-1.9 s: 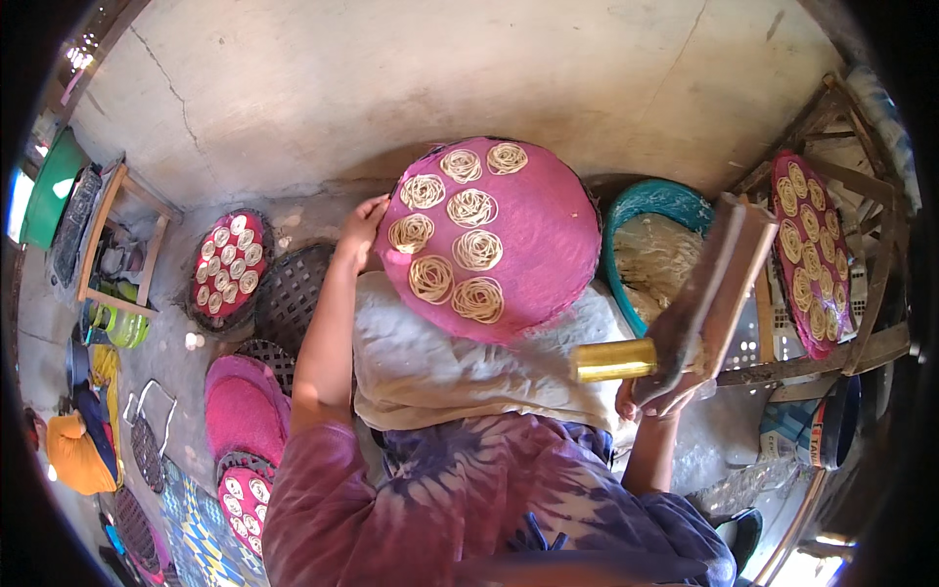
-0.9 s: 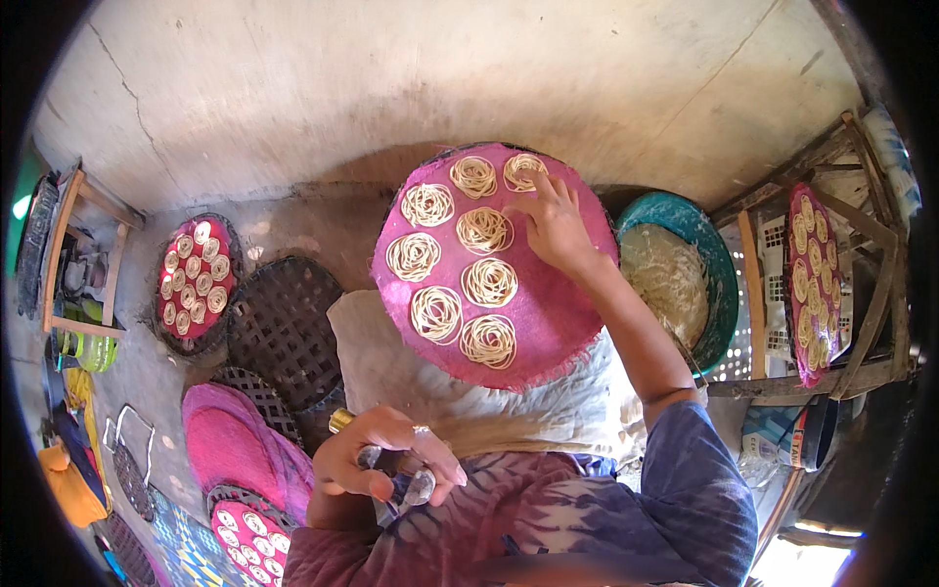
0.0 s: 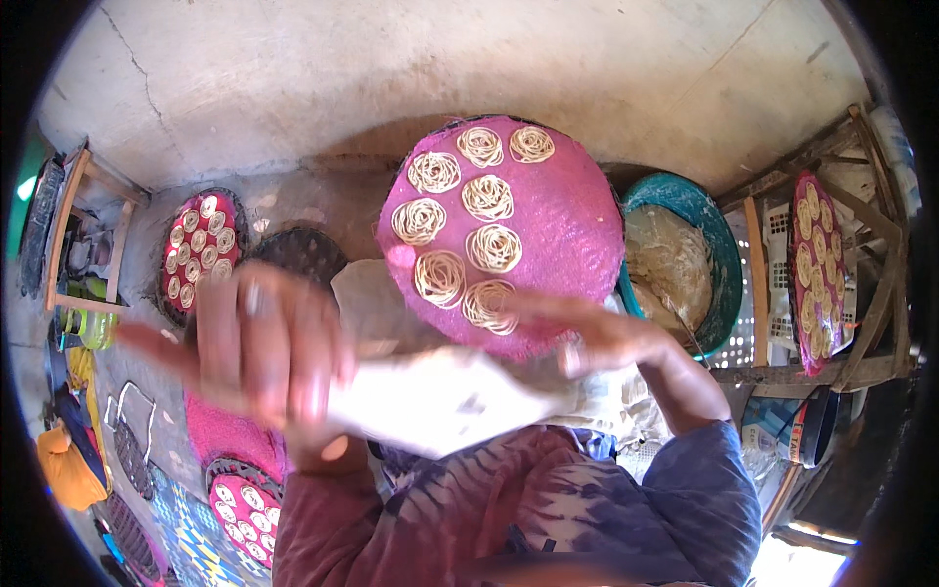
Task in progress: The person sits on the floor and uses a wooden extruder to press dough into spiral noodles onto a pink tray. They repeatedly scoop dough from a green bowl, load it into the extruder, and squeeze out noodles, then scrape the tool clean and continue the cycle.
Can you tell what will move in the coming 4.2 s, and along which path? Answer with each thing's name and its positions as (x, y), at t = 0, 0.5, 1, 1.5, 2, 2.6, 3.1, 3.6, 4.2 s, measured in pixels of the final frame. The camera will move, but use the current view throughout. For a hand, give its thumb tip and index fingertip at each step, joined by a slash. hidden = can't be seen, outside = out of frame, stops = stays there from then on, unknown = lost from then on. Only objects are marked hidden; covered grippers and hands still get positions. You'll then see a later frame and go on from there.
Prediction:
dark extruder handle with brass barrel: (440, 404) (588, 280) (598, 268) (595, 285) (586, 266) (621, 246) (615, 236) (622, 254) hidden
light wooden extruder plunger: (448, 401) (606, 250) (618, 237) (614, 257) (597, 228) (640, 220) (637, 211) (637, 224) (633, 223)
left hand: (105, 330)/(217, 394) (465, 122)/(495, 139) (459, 103)/(484, 126) (471, 129)/(487, 162) (440, 131)/(444, 160) (512, 97)/(541, 122) (495, 71)/(524, 104) (510, 102)/(523, 134) (455, 4)/(493, 63)
right hand: (551, 366)/(497, 304) (656, 261)/(637, 317) (664, 251)/(650, 316) (693, 262)/(637, 311) (592, 311)/(567, 306) (676, 230)/(660, 281) (681, 233)/(660, 283) (706, 228)/(638, 248) (653, 230)/(618, 217)

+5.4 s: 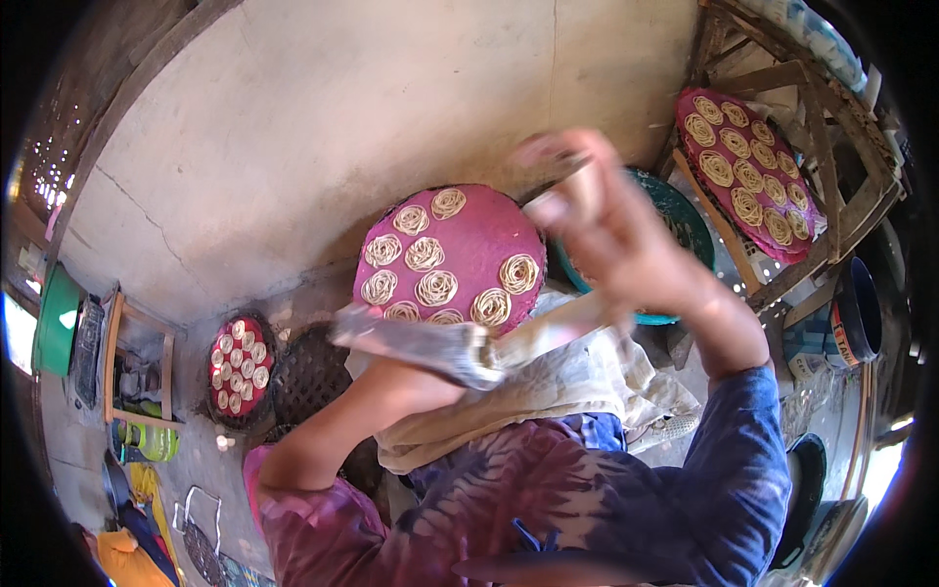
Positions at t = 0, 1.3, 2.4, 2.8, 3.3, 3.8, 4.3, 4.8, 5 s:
dark extruder handle with brass barrel: (467, 355) (411, 257) (395, 240) (407, 250) (344, 212) (364, 208) (362, 238) (456, 350) (476, 361)
light wooden extruder plunger: (594, 271) hidden (284, 325) (292, 311) (278, 342) (379, 351) (495, 355) (570, 280) (528, 311)
dough spatula: hidden (609, 280) (474, 259) (453, 268) (422, 274) (505, 258) (638, 281) stops
left hand: (465, 373)/(465, 349) (401, 242)/(395, 225) (396, 250)/(387, 232) (388, 247)/(375, 239) (370, 224)/(351, 199) (365, 219)/(344, 192) (386, 263)/(388, 265) (476, 361)/(474, 321) (505, 391)/(507, 326)
right hand: (553, 189)/(547, 141) (636, 296)/(635, 293) (565, 281)/(552, 251) (518, 292)/(509, 265) (486, 306)/(464, 271) (555, 306)/(537, 273) (544, 315)/(455, 344) (551, 360)/(559, 250) (540, 396)/(533, 276)

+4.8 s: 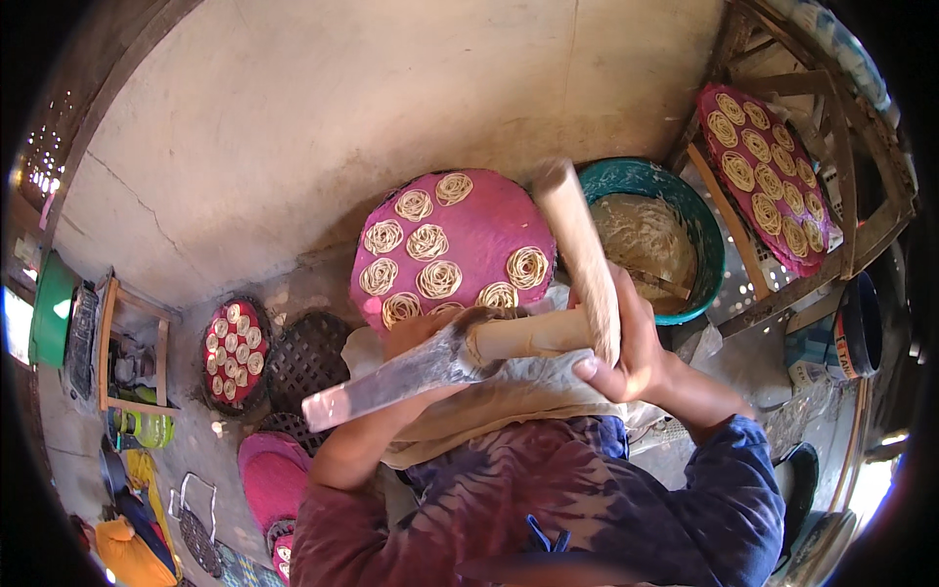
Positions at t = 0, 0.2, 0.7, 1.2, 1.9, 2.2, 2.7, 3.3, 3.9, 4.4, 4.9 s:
dark extruder handle with brass barrel: (459, 349) (482, 365) (530, 360) (500, 221) (480, 197) (497, 222) (505, 221) (474, 195) (517, 191) (535, 193) (541, 195)
light wooden extruder plunger: (590, 286) (542, 316) (607, 248) (520, 165) (499, 154) (519, 180) (515, 176) (502, 158) (535, 157) (551, 159) (547, 161)
left hand: (480, 361)/(480, 319) (512, 399)/(517, 328) (446, 324)/(454, 167) (394, 137)/(430, 117) (361, 123)/(387, 108) (380, 140)/(403, 146) (376, 153)/(393, 144) (320, 116)/(362, 99) (400, 121)/(428, 115) (415, 122)/(446, 122) (411, 124)/(429, 122)
right hand: (565, 373)/(578, 251) (550, 407)/(550, 279) (644, 301)/(552, 386) (562, 169)/(555, 232) (547, 155)/(549, 205) (560, 183)/(557, 230) (560, 201)/(518, 235) (556, 142)/(520, 204) (567, 145)/(572, 209) (589, 159)/(594, 214) (574, 173)/(536, 200)

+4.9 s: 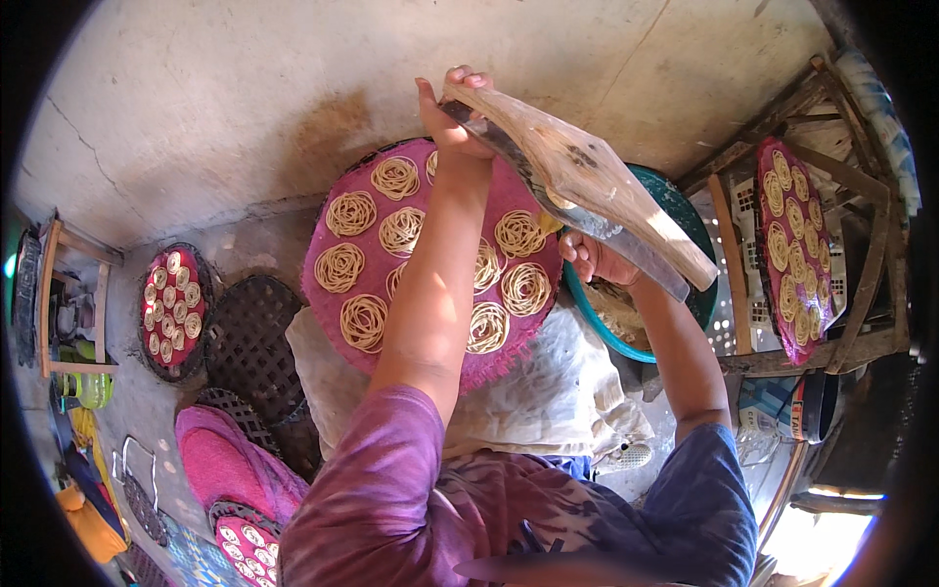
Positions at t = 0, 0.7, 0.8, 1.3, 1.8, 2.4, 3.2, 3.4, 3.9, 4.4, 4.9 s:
dark extruder handle with brass barrel: (562, 203) (485, 169) (480, 171) (467, 158) (502, 168) (475, 152) (520, 141) (535, 157) (553, 155) (508, 132) (244, 416)
light wooden extruder plunger: (580, 164) (509, 134) (498, 136) (486, 123) (518, 133) (491, 108) (539, 114) (550, 128) (563, 124) (522, 95) (273, 445)
left hand: (417, 74)/(443, 76) (337, 73)/(388, 64) (335, 82)/(380, 71) (316, 76)/(359, 62) (353, 85)/(380, 82) (287, 59)/(316, 55) (380, 52)/(405, 59) (390, 67)/(415, 72) (401, 70)/(415, 76) (299, 51)/(329, 54) (65, 434)/(106, 446)
right hand: (609, 189)/(554, 208) (565, 138)/(547, 200) (543, 139)/(536, 201) (542, 124)/(548, 195) (575, 126)/(517, 171) (543, 119)/(517, 165) (590, 115)/(606, 181) (606, 130)/(622, 194) (605, 131)/(549, 152) (530, 159)/(514, 165) (596, 187)/(578, 177)

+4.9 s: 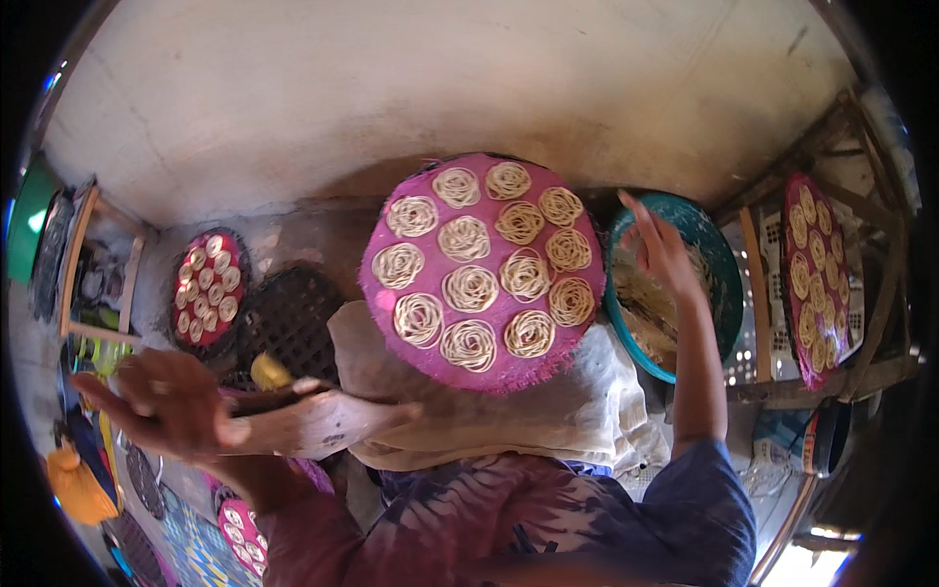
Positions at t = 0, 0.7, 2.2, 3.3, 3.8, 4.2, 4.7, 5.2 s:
pink-lined round tray of noodle spirals: (483, 273) (483, 273) (483, 273) (548, 331) (734, 527) (751, 515) (723, 477) (698, 465)
dark extruder handle with brass barrel: (293, 393) (323, 498) hidden hidden hidden hidden hidden hidden
light wooden extruder plunger: (320, 424) (357, 476) hidden hidden hidden hidden hidden hidden
left hand: (89, 386)/(138, 405) (325, 373)/(339, 408) (489, 329)/(491, 316) (460, 371)/(465, 361) (555, 425)/(562, 422) (546, 435)/(551, 428) (533, 425)/(537, 421) (497, 397)/(504, 387)
right hand: (639, 212)/(623, 202) (626, 272)/(590, 270) (689, 377)/(653, 350) (626, 337)/(609, 327) (706, 550)/(706, 538) (700, 553)/(706, 540) (667, 510)/(672, 501) (688, 492)/(682, 496)

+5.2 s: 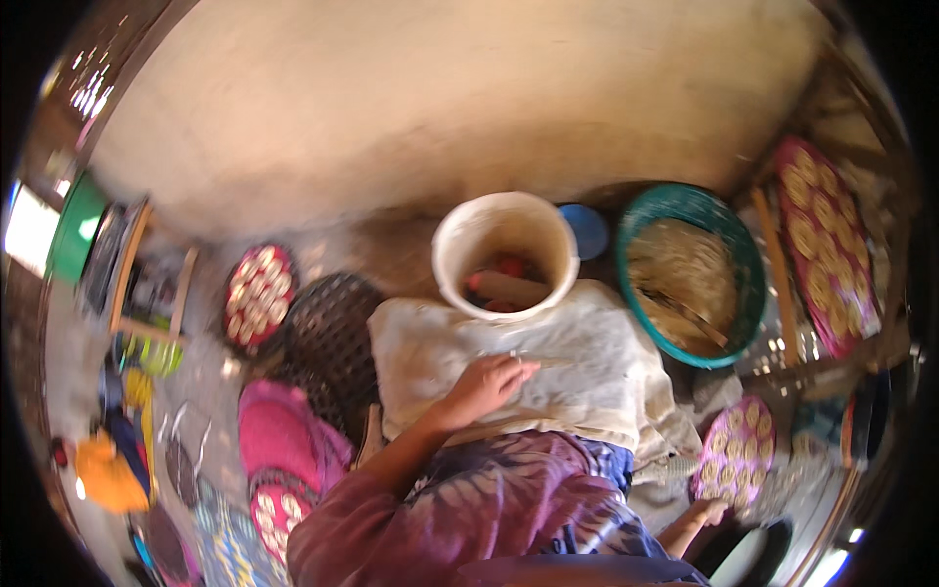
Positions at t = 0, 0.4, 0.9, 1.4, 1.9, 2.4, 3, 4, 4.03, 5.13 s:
dark extruder handle with brass barrel: hidden hidden hidden (360, 455) (360, 455) (360, 455) (360, 455) (360, 455) (360, 455) (468, 300)
light wooden extruder plunger: hidden hidden hidden (365, 452) (365, 452) (365, 452) (365, 452) (365, 452) (365, 452) (497, 264)
dark woven bamboo tray: (335, 340) (339, 336) (336, 331) (418, 249) (505, 276) stops
round pink cloth liner: (273, 433) (273, 433) (273, 433) (273, 433) (273, 433) (274, 437) (430, 241) (505, 271) stops
left hand: (519, 376)/(526, 367) (384, 371)/(373, 360) (382, 349)/(374, 345) (458, 317)/(444, 304) (412, 352)/(389, 332) (313, 425)/(308, 434) (494, 284)/(482, 274) (384, 384)/(357, 360) (379, 402)/(350, 376) (319, 188)/(359, 211)
right hand: (725, 493)/(719, 497) (705, 365)/(703, 360) (632, 339)/(628, 341) (634, 333)/(628, 338) (637, 331)/(632, 334) (634, 326)/(632, 330) (621, 330)/(617, 334) (620, 329)/(615, 334) (620, 328)/(615, 332) (545, 267)/(548, 334)

